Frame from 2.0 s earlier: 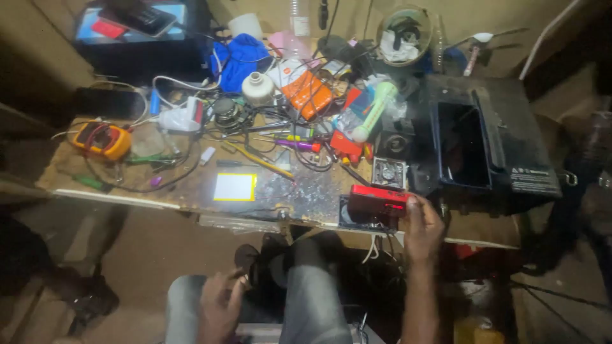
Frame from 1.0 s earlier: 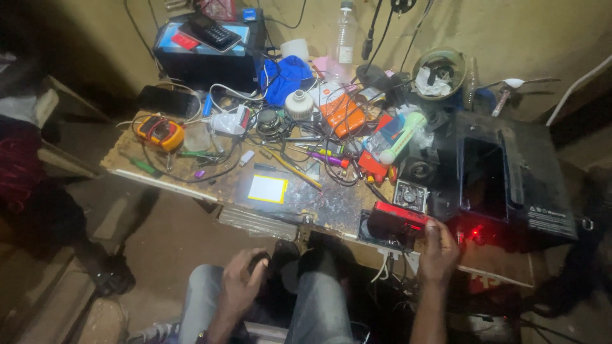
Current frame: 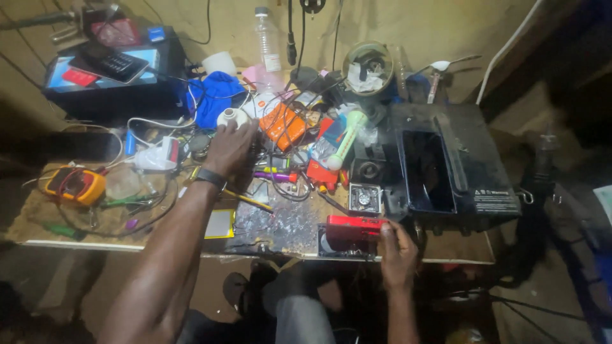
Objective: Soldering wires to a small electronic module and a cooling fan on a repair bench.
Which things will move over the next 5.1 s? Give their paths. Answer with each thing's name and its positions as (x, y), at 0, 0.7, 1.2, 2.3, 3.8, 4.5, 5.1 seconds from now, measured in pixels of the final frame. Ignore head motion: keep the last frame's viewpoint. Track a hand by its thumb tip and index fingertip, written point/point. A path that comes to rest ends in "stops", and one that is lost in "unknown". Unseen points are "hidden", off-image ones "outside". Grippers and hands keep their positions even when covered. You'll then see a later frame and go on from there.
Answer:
thin black charging cable: (277, 162) (271, 163) (267, 161) (279, 145) (312, 173) (296, 184) (284, 189)
left hand: (250, 145)/(255, 122) (232, 135)/(219, 157) (211, 126)/(217, 123) (296, 109)/(295, 109) (361, 215)/(362, 209) (338, 204)/(335, 202) (332, 187)/(330, 183)

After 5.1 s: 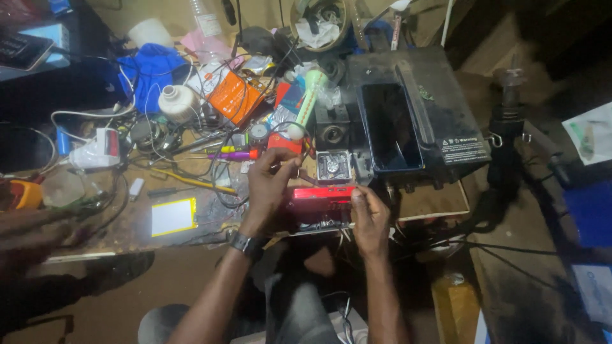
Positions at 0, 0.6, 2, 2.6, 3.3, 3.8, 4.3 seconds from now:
thin black charging cable: (247, 167) (252, 157) (253, 156) (256, 164) stops
left hand: (295, 158)/(292, 155) (301, 165)/(298, 153) (305, 167)/(309, 161) (306, 172)/(310, 166) (316, 177)/(321, 173) stops
right hand: (353, 192)/(343, 188) (354, 193)/(345, 189) (353, 191)/(344, 187) (357, 192)/(347, 188) (352, 194)/(346, 190) (350, 194)/(345, 190) (344, 201)/(344, 188)

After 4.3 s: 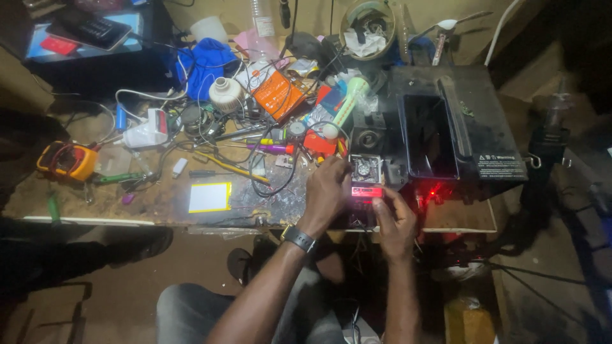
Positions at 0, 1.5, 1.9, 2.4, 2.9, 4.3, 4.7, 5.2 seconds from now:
small red and black radio: (361, 197) (360, 197) (362, 196) (362, 196) (367, 199) (388, 193) (381, 196) (370, 201)
thin black charging cable: (294, 159) (295, 157) (294, 159) (292, 157) (292, 157) (270, 163) (276, 143) (317, 100)
left hand: (348, 175)/(351, 174) (350, 176)/(351, 174) (350, 176)/(351, 174) (351, 173)/(351, 178) (351, 185)/(348, 183) (354, 188)/(352, 188) (354, 180)/(354, 178) (353, 180)/(353, 183)
right hand: (375, 201)/(376, 189) (372, 208)/(377, 187) (374, 210)/(377, 189) (390, 208)/(394, 194) (328, 80)/(331, 67) (263, 162)/(245, 155) (271, 137)/(263, 137) outside

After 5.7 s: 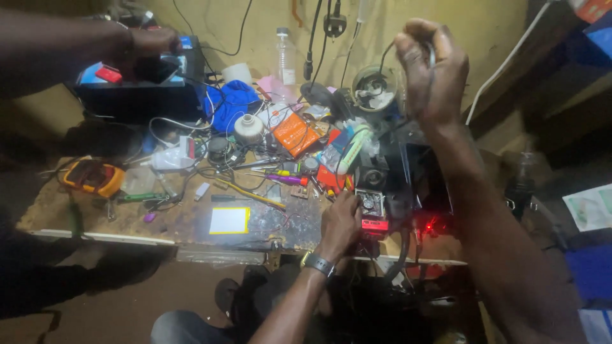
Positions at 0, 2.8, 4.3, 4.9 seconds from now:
thin black charging cable: (392, 129) (419, 136) (421, 143) (424, 144)

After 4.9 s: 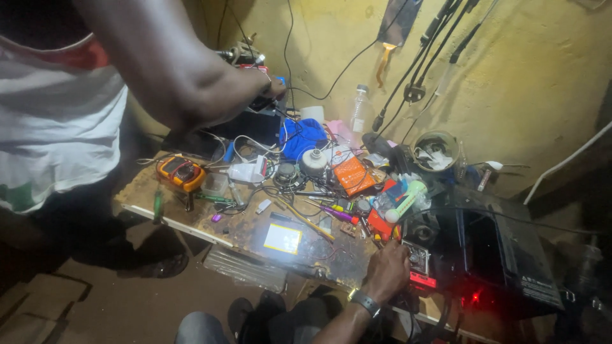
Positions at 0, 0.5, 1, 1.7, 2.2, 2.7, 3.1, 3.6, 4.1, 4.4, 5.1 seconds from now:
thin black charging cable: (483, 213) (487, 212) (494, 219) (494, 215) stops

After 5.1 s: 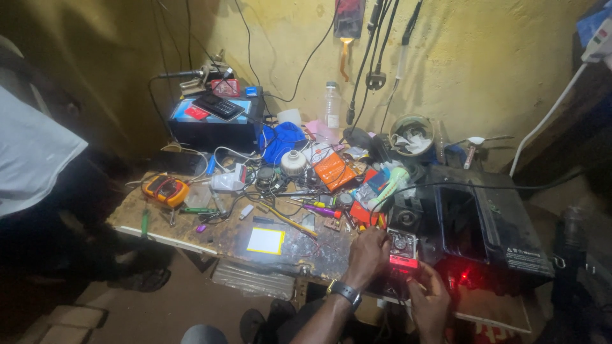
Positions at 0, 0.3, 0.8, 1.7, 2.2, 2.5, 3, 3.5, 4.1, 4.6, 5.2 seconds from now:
thin black charging cable: (469, 184) (469, 185) (470, 185) (468, 186) (468, 185) (467, 185) (465, 186) (470, 187) (469, 186) (456, 183) (453, 183)

